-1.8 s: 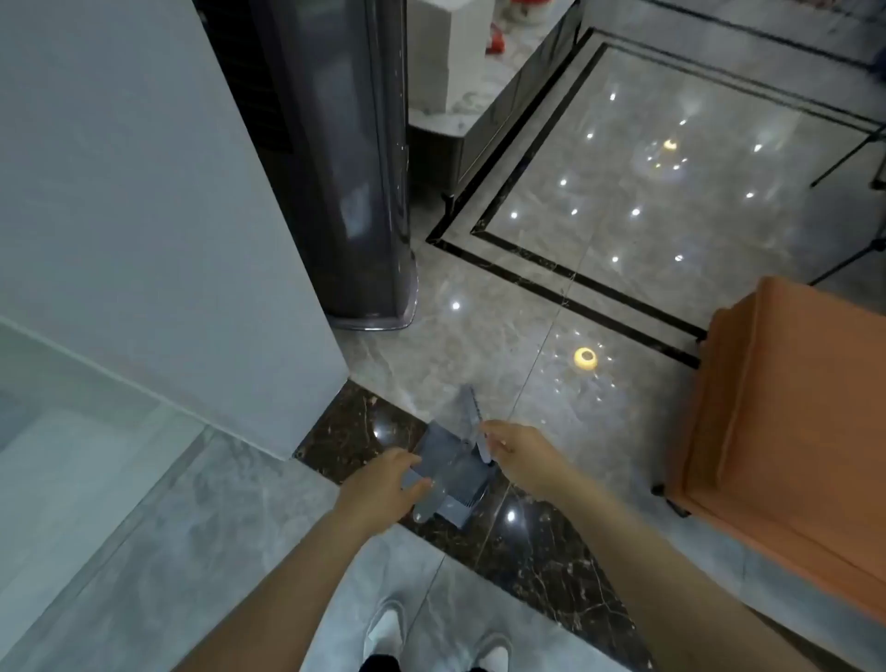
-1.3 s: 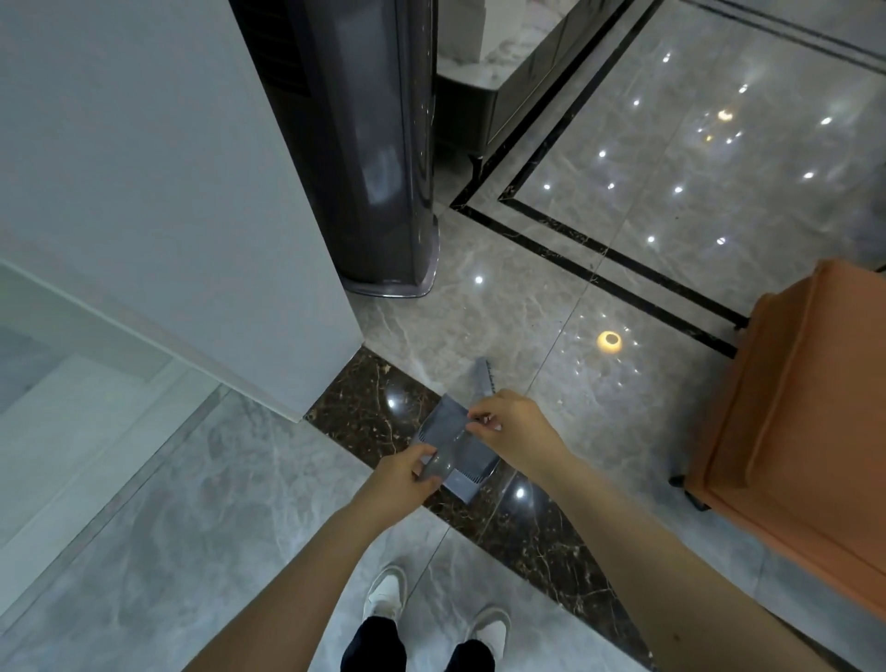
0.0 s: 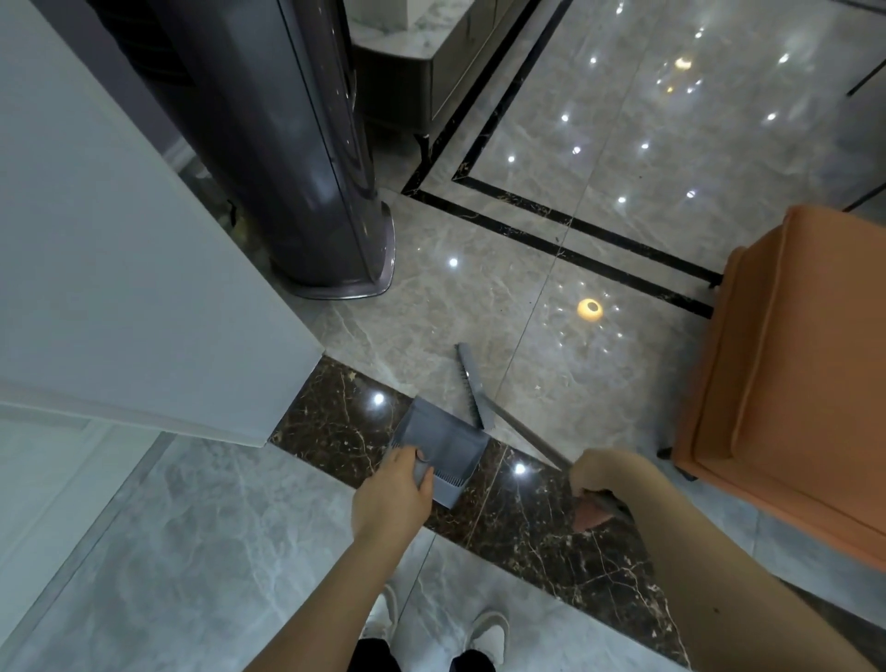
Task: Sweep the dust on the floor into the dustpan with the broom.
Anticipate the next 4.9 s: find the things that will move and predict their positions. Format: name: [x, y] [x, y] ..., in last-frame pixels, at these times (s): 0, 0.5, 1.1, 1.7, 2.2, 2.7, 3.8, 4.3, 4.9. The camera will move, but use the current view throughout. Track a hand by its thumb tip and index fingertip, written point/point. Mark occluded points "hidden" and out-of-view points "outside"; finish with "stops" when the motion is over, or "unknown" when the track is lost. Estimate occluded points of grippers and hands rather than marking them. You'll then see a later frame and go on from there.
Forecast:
gray long-handled dustpan: [440, 448] [470, 468] [496, 394] [470, 345] [460, 347] [450, 350] [427, 351] [439, 345] [517, 324]
gray broom: [507, 417] [590, 414] [669, 404] [589, 372] [557, 365] [519, 376] [535, 350] [523, 364] [638, 356]
left hand: [429, 463]/[421, 456] [430, 472]/[433, 477] [457, 380]/[455, 383] [424, 339]/[422, 344] [427, 339]/[422, 341] [424, 342]/[425, 340] [402, 350]/[406, 348] [407, 348]/[403, 352] [500, 317]/[502, 317]
right hand: [575, 491]/[574, 495] [665, 503]/[665, 517] [723, 493]/[705, 489] [634, 434]/[618, 437] [631, 431]/[606, 434] [583, 430]/[568, 440] [594, 391]/[578, 393] [586, 413]/[567, 422] [672, 411]/[658, 412]

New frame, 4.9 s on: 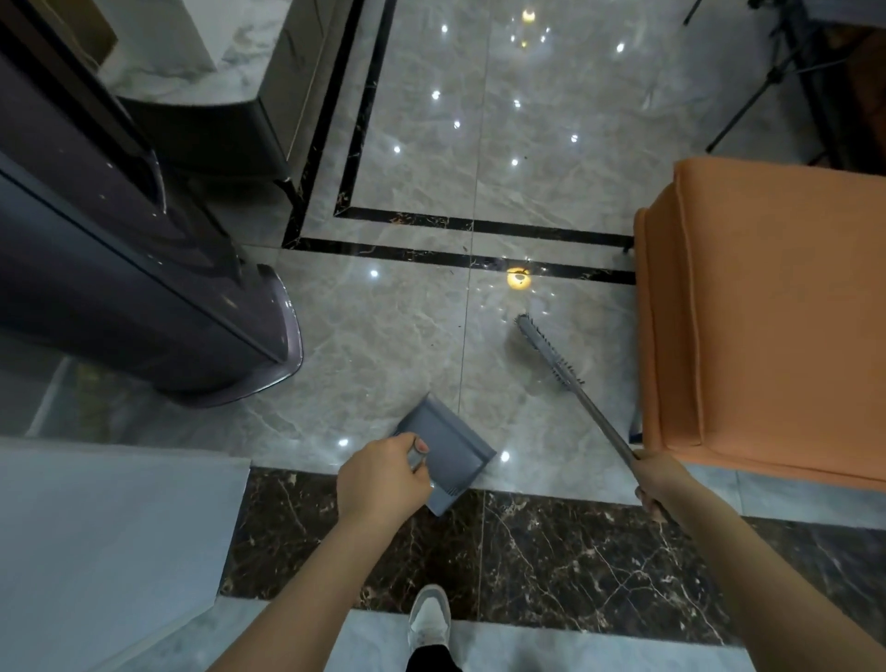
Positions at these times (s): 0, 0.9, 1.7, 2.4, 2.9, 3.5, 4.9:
gray long-handled dustpan: [446, 449] [455, 455] [342, 467] [246, 478] [233, 482] [233, 489] [244, 531]
gray broom: [588, 403] [529, 458] [487, 397] [388, 434] [376, 400] [381, 409] [412, 427]
left hand: [422, 449]/[425, 443] [423, 443]/[422, 443] [310, 482]/[314, 485] [206, 478]/[204, 487] [203, 484]/[207, 482] [197, 487]/[201, 485] [188, 537]/[186, 548]
right hand: [644, 465]/[629, 462] [600, 507]/[580, 500] [546, 438]/[535, 430] [442, 449]/[442, 452] [429, 416]/[426, 406] [439, 421]/[434, 413] [472, 459]/[464, 445]

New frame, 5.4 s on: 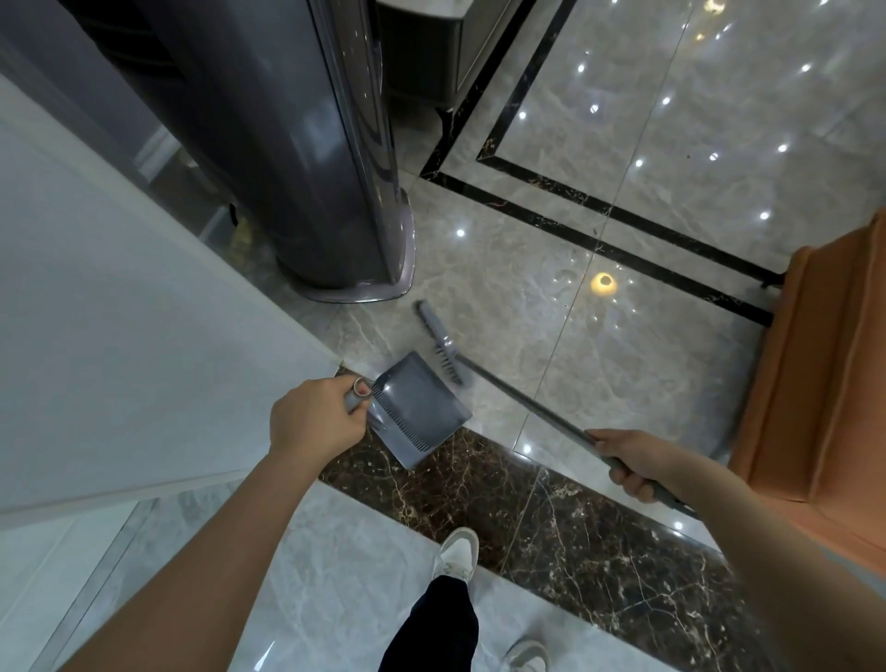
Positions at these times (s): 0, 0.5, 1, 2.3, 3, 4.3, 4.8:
gray long-handled dustpan: [414, 409] [417, 412] [496, 342] [605, 225] [608, 214] [581, 91] [576, 95]
gray broom: [529, 403] [501, 428] [622, 349] [695, 242] [689, 228] [636, 144] [609, 157]
left hand: [362, 390]/[358, 396] [369, 394]/[367, 403] [451, 337]/[446, 350] [577, 213]/[572, 215] [572, 200]/[560, 219] [554, 74]/[550, 83] [554, 74]/[550, 82]
right hand: [600, 447]/[583, 434] [585, 468]/[564, 455] [696, 398]/[673, 385] [773, 276]/[743, 274] [763, 260]/[734, 263] [706, 156]/[680, 164] [663, 173]/[639, 178]

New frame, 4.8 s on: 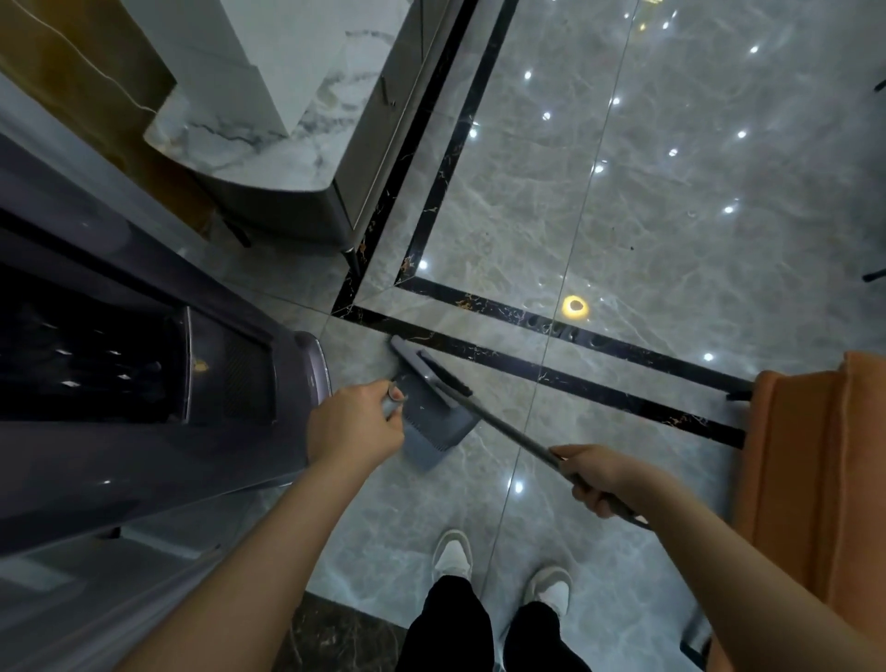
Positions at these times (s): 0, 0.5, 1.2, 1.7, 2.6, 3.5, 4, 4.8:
gray long-handled dustpan: [432, 418] [425, 462] [413, 543] [408, 550] [396, 518] [398, 517] [398, 513] [346, 504]
gray broom: [504, 427] [593, 413] [557, 481] [538, 516] [510, 479] [494, 446] [493, 473] [419, 424]
left hand: [398, 395]/[397, 399] [367, 455]/[359, 468] [347, 533]/[350, 527] [350, 533]/[348, 530] [351, 507]/[348, 496] [351, 504]/[350, 497] [351, 508]/[349, 515] [308, 531]/[314, 544]
right hand: [570, 470]/[544, 453] [670, 483]/[647, 460] [638, 547]/[614, 518] [623, 572]/[597, 550] [599, 503]/[576, 490] [569, 489]/[550, 470] [569, 516]/[544, 499] [499, 478]/[478, 447]

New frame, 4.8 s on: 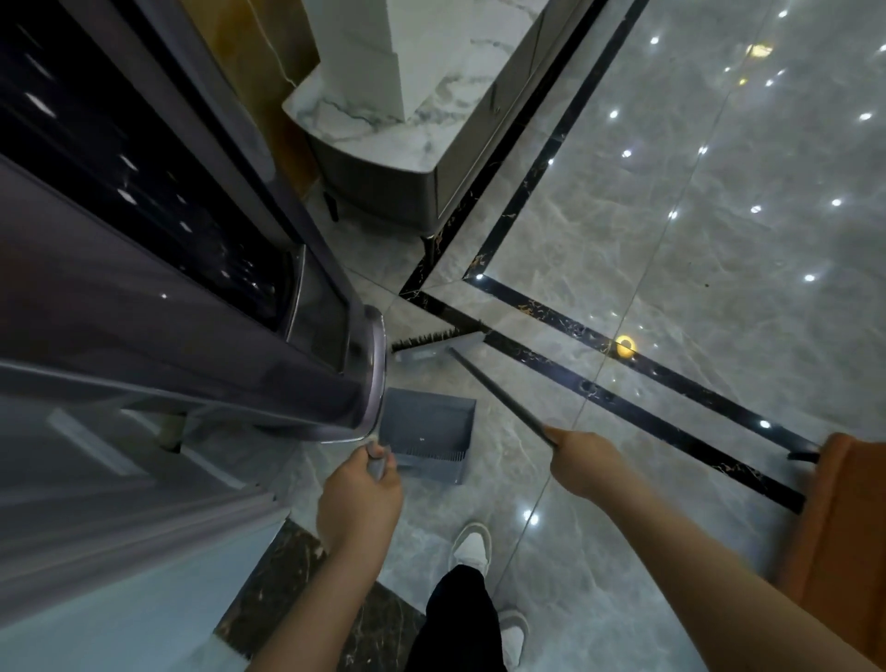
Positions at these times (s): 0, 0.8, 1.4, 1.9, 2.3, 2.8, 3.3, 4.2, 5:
gray long-handled dustpan: [422, 434] [426, 448] [430, 449] [433, 459] [472, 421] [558, 371] [667, 334] [729, 350] [724, 333]
gray broom: [490, 387] [515, 420] [517, 414] [507, 429] [570, 396] [730, 364] [842, 372] [788, 458] [832, 418]
left hand: [386, 448]/[388, 462] [390, 442]/[391, 444] [393, 443]/[391, 450] [396, 458]/[396, 475] [434, 431]/[434, 439] [533, 369]/[520, 381] [635, 338]/[638, 345] [691, 311]/[695, 316] [701, 305]/[699, 307]
right hand: [561, 450]/[542, 421] [622, 427]/[585, 423] [616, 429]/[581, 419] [590, 451]/[560, 436] [661, 433]/[636, 428] [788, 423]/[782, 441] outside/[860, 425] [829, 534]/[795, 513] outside/[853, 480]

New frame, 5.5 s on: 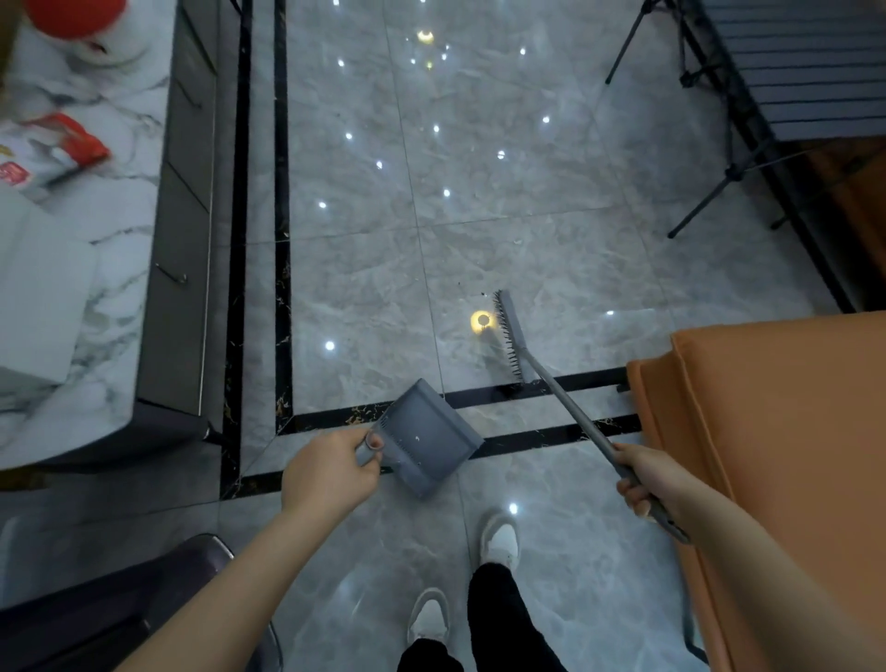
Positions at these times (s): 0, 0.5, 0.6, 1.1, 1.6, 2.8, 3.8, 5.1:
gray long-handled dustpan: [422, 439] [421, 341] [423, 323] [432, 259] [417, 257] [400, 268] [405, 280] [337, 360]
gray broom: [568, 402] [583, 301] [585, 293] [556, 255] [520, 251] [476, 260] [509, 254] [434, 371]
left hand: [373, 447]/[376, 455] [367, 340]/[370, 358] [369, 323]/[371, 341] [390, 251]/[391, 262] [386, 257]/[388, 260] [379, 263]/[383, 262] [370, 282]/[374, 284] [309, 350]/[315, 351]
right hand: [620, 455]/[601, 444] [615, 341]/[608, 358] [625, 330]/[613, 333] [597, 281]/[584, 280] [587, 256]/[567, 259] [542, 260]/[525, 265] [566, 271]/[544, 272] [500, 392]/[479, 393]

